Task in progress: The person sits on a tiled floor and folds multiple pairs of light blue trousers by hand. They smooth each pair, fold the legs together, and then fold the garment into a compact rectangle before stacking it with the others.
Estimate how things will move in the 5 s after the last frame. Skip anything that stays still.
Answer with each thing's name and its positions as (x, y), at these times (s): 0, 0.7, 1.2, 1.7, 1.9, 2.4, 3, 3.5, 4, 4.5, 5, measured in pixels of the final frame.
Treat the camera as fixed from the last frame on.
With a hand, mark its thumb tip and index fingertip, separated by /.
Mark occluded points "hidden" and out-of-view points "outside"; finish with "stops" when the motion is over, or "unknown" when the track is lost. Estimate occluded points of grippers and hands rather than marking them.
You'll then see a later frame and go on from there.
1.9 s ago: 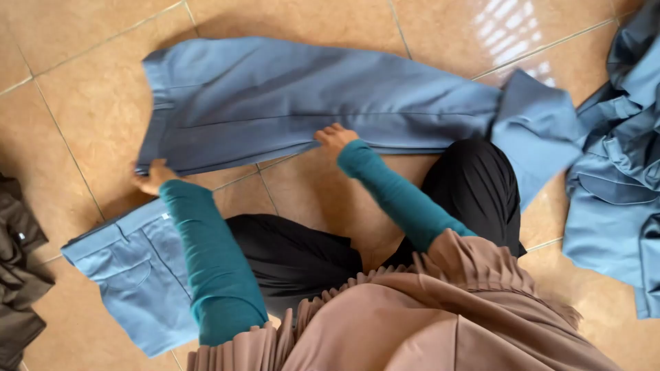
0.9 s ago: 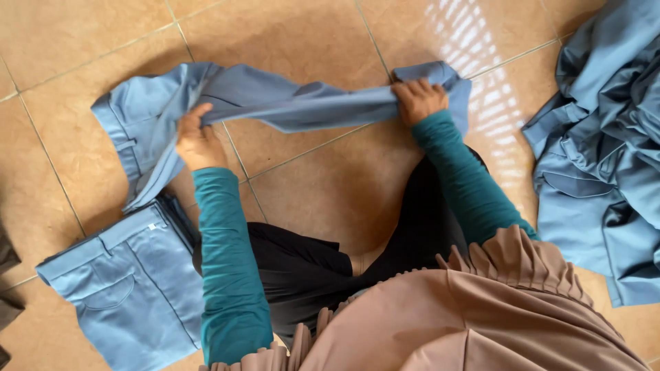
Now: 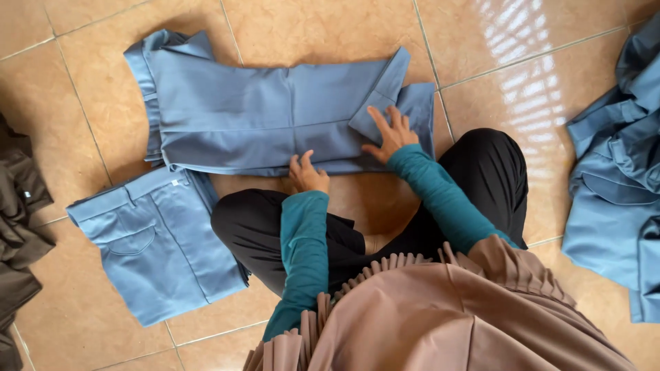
light blue trousers: (273, 116) (278, 127) (280, 124) (275, 125) (278, 126) (328, 118) (300, 108) (301, 104) (292, 105) (296, 105) (317, 103)
left hand: (319, 170)/(309, 153) (290, 175)/(288, 173) (299, 182)/(297, 172) (299, 177)/(297, 171) (305, 177)/(299, 168) (367, 166)/(366, 162) (430, 187)/(427, 180) (328, 133)/(319, 127) (295, 142)/(288, 125) (297, 142)/(292, 126) (327, 142)/(323, 126)
right hand: (365, 148)/(372, 110) (416, 141)/(434, 126) (430, 140)/(440, 130) (412, 137)/(432, 129) (418, 120)/(429, 110) (518, 67)/(519, 47) (351, 78)/(363, 49) (438, 120)/(452, 107) (426, 104)/(428, 88) (440, 105)/(444, 103) (449, 128)/(456, 113)

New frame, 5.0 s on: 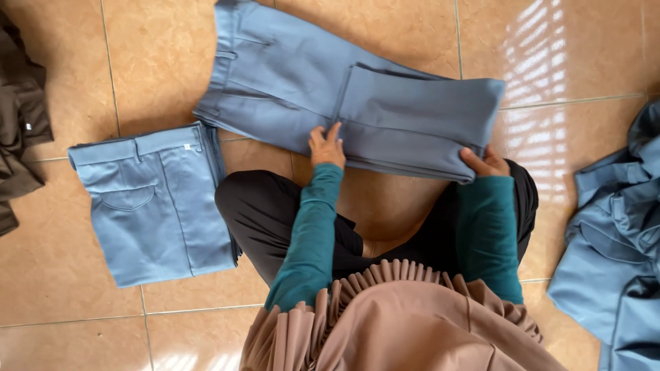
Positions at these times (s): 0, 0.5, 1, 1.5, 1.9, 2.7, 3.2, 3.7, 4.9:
light blue trousers: (340, 100) (412, 121) (374, 113) (377, 113) (373, 117) (316, 131) (373, 98) (375, 97) (377, 105)
left hand: (340, 140)/(340, 124) (416, 200)/(412, 168) (418, 201)/(419, 198) (310, 131)/(305, 126) (316, 147)/(294, 136) (331, 126)/(291, 112) (325, 136)/(317, 120) (313, 137)/(305, 136) (343, 108)/(312, 115)
right hand: (462, 149)/(471, 137) (478, 119)/(483, 105) (401, 155)/(413, 135) (400, 171)/(408, 144) (401, 172)/(408, 144) (379, 183)/(376, 175) (413, 167)/(424, 153) (417, 164)/(422, 166) (415, 122)/(432, 121)

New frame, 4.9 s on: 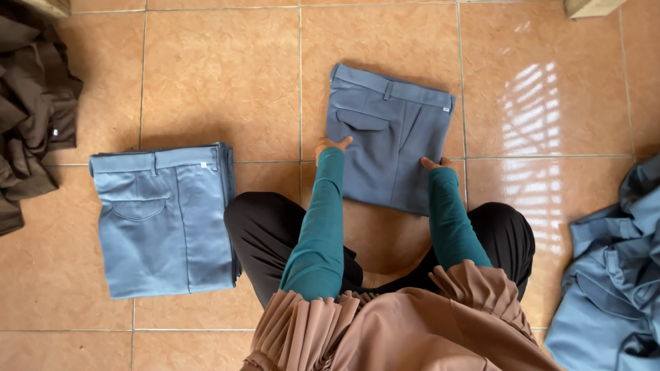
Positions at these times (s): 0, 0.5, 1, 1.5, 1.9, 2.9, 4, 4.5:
light blue trousers: (387, 139) (389, 138) (243, 142) (178, 213) (179, 214) (167, 222) stops
left hand: (355, 139)/(325, 143) (352, 130)/(333, 133) (194, 144)/(185, 159) (142, 235)/(133, 245) (148, 233)/(123, 240) (198, 192)/(173, 190) (242, 166)/(218, 153) (382, 153)/(374, 129)
right hand: (422, 158)/(437, 159) (417, 149)/(431, 140) (274, 161)/(280, 141) (211, 232)/(231, 203) (221, 236)/(236, 205) (202, 187)/(190, 164) (248, 161)/(242, 134) (386, 151)/(406, 127)

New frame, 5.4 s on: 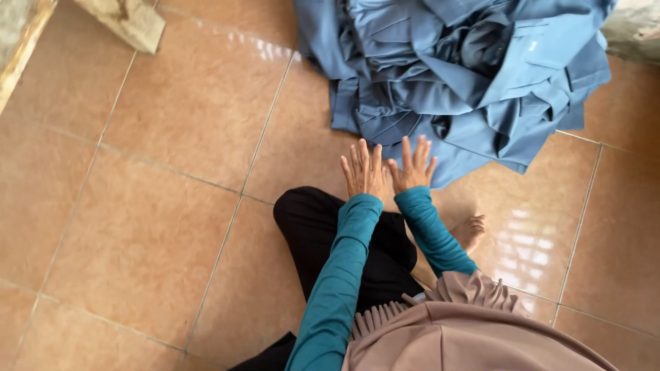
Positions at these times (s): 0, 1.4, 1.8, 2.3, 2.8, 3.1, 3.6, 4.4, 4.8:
light blue trousers: hidden (431, 130) (426, 130) (417, 144) (381, 136) (298, 161) (215, 251) (172, 284) (166, 324)
left hand: (381, 168)/(377, 146) (347, 164)/(332, 149) (331, 164)/(322, 167) (323, 175)/(329, 159) (220, 174)/(218, 176) (149, 275)/(155, 280) outside (140, 369)/(121, 356) outside
right hand: (390, 160)/(407, 136) (366, 124)/(354, 113) (379, 117)/(369, 119) (341, 180)/(347, 177) (352, 177)/(356, 171) (271, 191)/(270, 186) (233, 291)/(234, 290) (259, 245)/(260, 243) (239, 279)/(240, 286)

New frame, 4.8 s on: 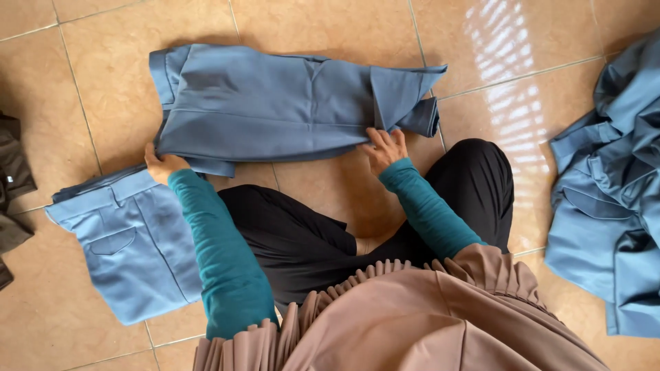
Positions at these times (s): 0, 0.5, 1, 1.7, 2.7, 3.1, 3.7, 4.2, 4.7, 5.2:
light blue trousers: (289, 108) (286, 105) (292, 100) (289, 87) (296, 88) (297, 94) (310, 90) (370, 102) (307, 113) (304, 109)
left hand: (166, 158)/(153, 140) (287, 147)/(277, 162) (268, 138)/(269, 147) (272, 113)/(272, 130) (282, 133)/(290, 145) (276, 136)/(282, 146) (330, 121)/(328, 108) (449, 136)/(447, 123) (316, 117)/(310, 124) (313, 128)/(303, 109)
right hand: (373, 146)/(369, 150) (421, 129)/(437, 110) (466, 80)/(472, 84) (430, 54)/(440, 38) (438, 100)/(438, 109) (441, 105)/(447, 104) (468, 69)/(483, 61) (545, 18)/(565, 3) (389, 97)/(393, 83) (439, 118)/(447, 116)

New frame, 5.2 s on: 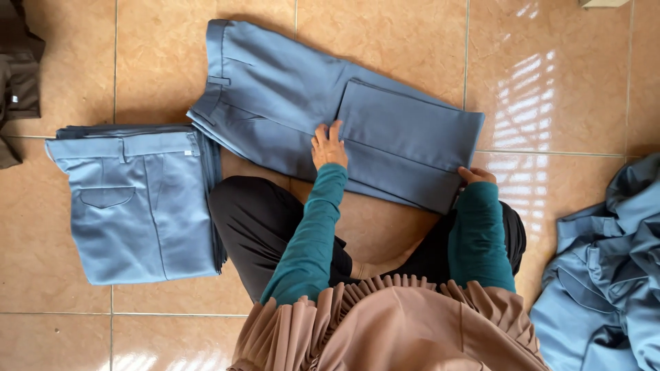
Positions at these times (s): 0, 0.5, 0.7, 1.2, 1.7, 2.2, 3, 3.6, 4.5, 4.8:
light blue trousers: (335, 122) (412, 139) (423, 140) (372, 121) (385, 126) (380, 129) (359, 152) (368, 117) (373, 118) (375, 120)
left hand: (340, 144)/(337, 123) (400, 179)/(406, 154) (423, 214)/(423, 183) (400, 209)/(402, 208) (324, 139)/(313, 131) (308, 152)/(299, 139) (324, 179)/(318, 168) (401, 170)/(393, 192) (299, 142)/(296, 139) (309, 145)/(299, 141)
right hand: (460, 168)/(466, 168) (563, 161)/(570, 168) (525, 127)/(535, 130) (380, 176)/(388, 155) (394, 180)/(401, 153) (393, 185)/(400, 159) (391, 213)/(379, 176) (396, 178)/(406, 169) (419, 172)/(425, 167) (424, 163)/(435, 150)

